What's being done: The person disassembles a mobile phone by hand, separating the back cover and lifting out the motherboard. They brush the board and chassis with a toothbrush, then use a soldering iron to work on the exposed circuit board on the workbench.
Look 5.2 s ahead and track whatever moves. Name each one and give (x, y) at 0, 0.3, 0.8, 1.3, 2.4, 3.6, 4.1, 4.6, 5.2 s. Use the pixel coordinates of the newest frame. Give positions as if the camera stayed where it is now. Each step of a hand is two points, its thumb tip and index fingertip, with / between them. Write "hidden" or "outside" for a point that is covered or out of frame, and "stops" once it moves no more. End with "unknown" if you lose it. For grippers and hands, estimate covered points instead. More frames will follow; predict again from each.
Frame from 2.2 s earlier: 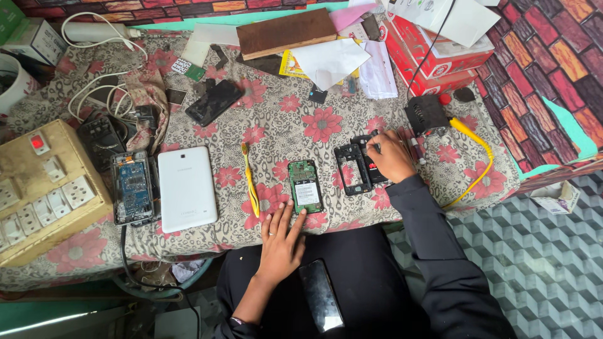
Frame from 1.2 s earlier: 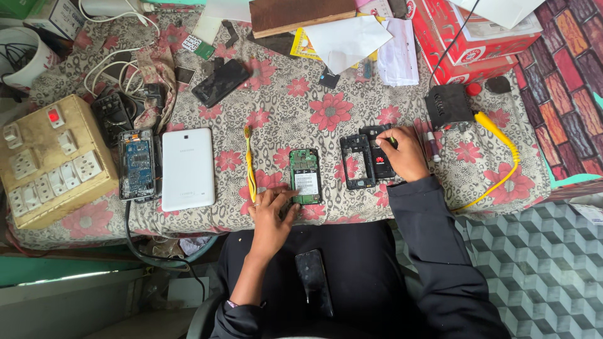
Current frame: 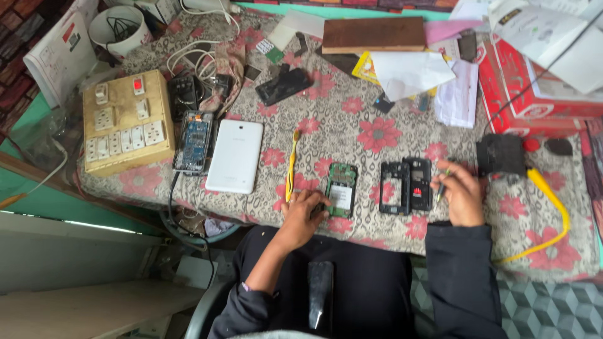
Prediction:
green L-shaped motherboard: (342, 174) (335, 171) (313, 165) (303, 158) stops
yellow toothbrush: (292, 166) (292, 166) (292, 166) (292, 166) (277, 161) (346, 244) (327, 256) (336, 244) (353, 208)
small green and black screwdriver: (442, 186) (450, 216) (371, 296) (367, 293) (365, 196) (357, 193) stops
left hand: (327, 216)/(327, 207) (323, 220)/(324, 209) (304, 208)/(304, 198) (312, 203)/(313, 179) (278, 188)/(270, 168) outside unknown
right hand: (444, 176)/(440, 164) (446, 211)/(447, 191) (368, 310)/(354, 289) (363, 308)/(351, 287) (357, 201)/(359, 183) (345, 263)/(342, 257) (328, 271)/(324, 269) (339, 264)/(338, 251) (364, 216)/(358, 205)

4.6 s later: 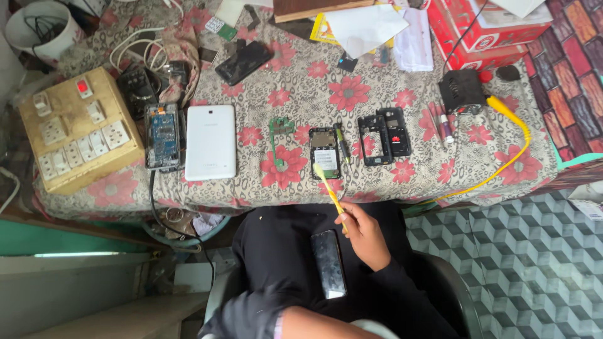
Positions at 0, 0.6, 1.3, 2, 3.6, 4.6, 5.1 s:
yellow toothbrush: (334, 199) (345, 159) (351, 130) (356, 138) (351, 155) (355, 153) (346, 152)
left hand: outside (322, 198)/(322, 175) (324, 188)/(323, 171) (323, 189)/(321, 172) unknown
right hand: (342, 216)/(338, 205) (356, 163)/(348, 155) (361, 137)/(356, 129) (362, 143)/(360, 134) (360, 161)/(358, 152) (367, 160)/(361, 149) (359, 157)/(354, 146)

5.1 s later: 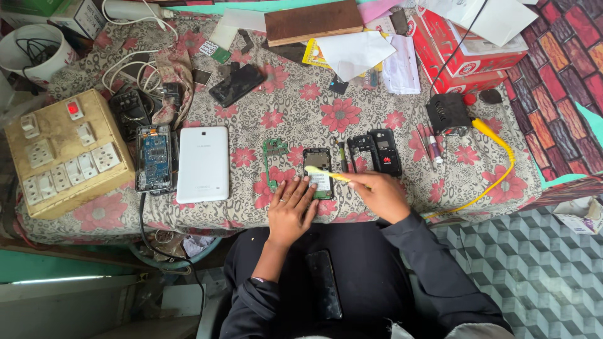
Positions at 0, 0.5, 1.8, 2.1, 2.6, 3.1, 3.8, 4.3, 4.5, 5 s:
yellow toothbrush: (339, 177) (340, 160) (351, 164) (353, 166) (348, 167) (343, 173) (354, 215) (345, 218) (351, 216) (331, 170)
left hand: (315, 200)/(313, 185) (315, 199)/(313, 184) (317, 203)/(313, 188) (316, 203)/(313, 189) (317, 204)/(313, 189) (316, 205)/(313, 190) (316, 205)/(299, 179) (317, 207)/(299, 179) (316, 206)/(300, 180) (314, 207)/(310, 186)
right hand: (352, 181)/(347, 170) (348, 170)/(342, 157) (358, 172)/(354, 162) (360, 171)/(354, 161) (353, 172)/(349, 164) (350, 179)/(344, 171) (364, 226)/(359, 215) (356, 230)/(351, 216) (362, 228)/(356, 214) (343, 178)/(336, 169)

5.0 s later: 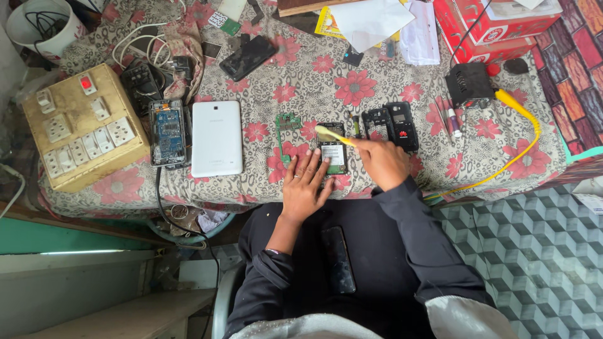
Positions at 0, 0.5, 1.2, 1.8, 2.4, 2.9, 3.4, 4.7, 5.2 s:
opened phone chassis with white label: (332, 149) (332, 149) (332, 149) (332, 149) (332, 149) (332, 149) (334, 144) (218, 143) (221, 144)
yellow toothbrush: (348, 141) (366, 176) (365, 189) (353, 164) (349, 151) (393, 186) (382, 203) (375, 201) (374, 202)
left hand: (330, 178)/(326, 157) (331, 175)/(327, 158) (333, 176)/(329, 158) (335, 184)/(332, 165) (334, 185)/(332, 167) (334, 181)/(330, 168) (350, 172)/(318, 140) (218, 165)/(190, 149) (291, 166)/(285, 151)
right hand: (360, 149)/(352, 140) (380, 183)/(373, 172) (376, 203)/(371, 188) (366, 176)/(361, 165) (357, 163)/(353, 150) (396, 206)/(392, 192) (386, 217)/(386, 206) (378, 218)/(378, 207) (379, 218)/(379, 206)

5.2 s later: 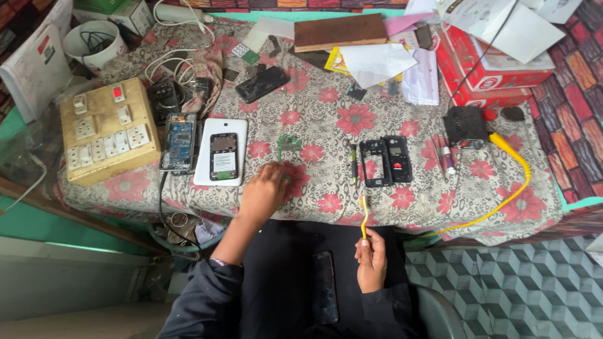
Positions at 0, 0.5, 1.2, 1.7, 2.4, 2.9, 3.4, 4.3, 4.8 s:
green L-shaped motherboard: (289, 144) (291, 145) (331, 157) stops
yellow toothbrush: (364, 228) (362, 226) (370, 224) (420, 158) (421, 165) stops
small green and black screwdriver: (354, 165) (354, 165) (354, 165) (354, 165) (348, 157) (353, 141) (342, 145) (338, 147) (337, 147)
left hand: (282, 180)/(278, 166) (294, 179)/(292, 172) (330, 201)/(330, 183) (322, 214)/(327, 180) (324, 212)/(325, 177) (317, 216)/(323, 180) (312, 215)/(317, 180) (311, 226)/(318, 191) (311, 229)/(318, 195)
right hand: (364, 241)/(364, 231) (366, 240)/(366, 230) (376, 234)/(378, 224) (421, 170)/(429, 150) (350, 163)/(358, 144) (341, 145)/(372, 124) (332, 145)/(353, 125) (331, 154)/(353, 131) (330, 157)/(350, 135)

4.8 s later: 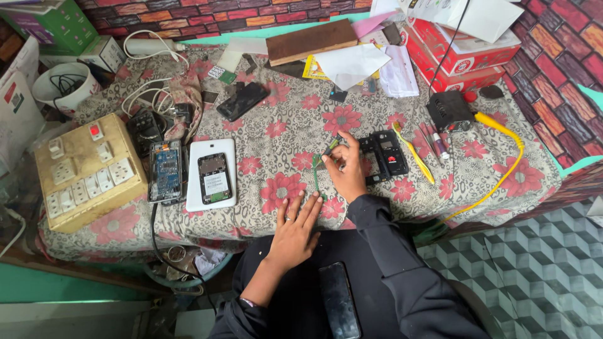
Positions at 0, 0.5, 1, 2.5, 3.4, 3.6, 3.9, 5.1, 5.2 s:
small green and black screwdriver: (329, 150) (319, 159) (292, 153) stops
yellow soldering iron: (485, 120) (485, 120) (485, 120) (490, 144) (371, 152) stops
left hand: (317, 235)/(319, 198) (320, 165)/(316, 149) (302, 157)/(303, 151) (302, 158)/(302, 152) (302, 158)/(303, 153) (301, 159)/(303, 154) stops
right hand: (324, 158)/(340, 132) (326, 164)/(322, 143) (356, 146)/(376, 121) (524, 146)/(520, 139) (387, 151)/(384, 145) (383, 151)/(381, 146) stops

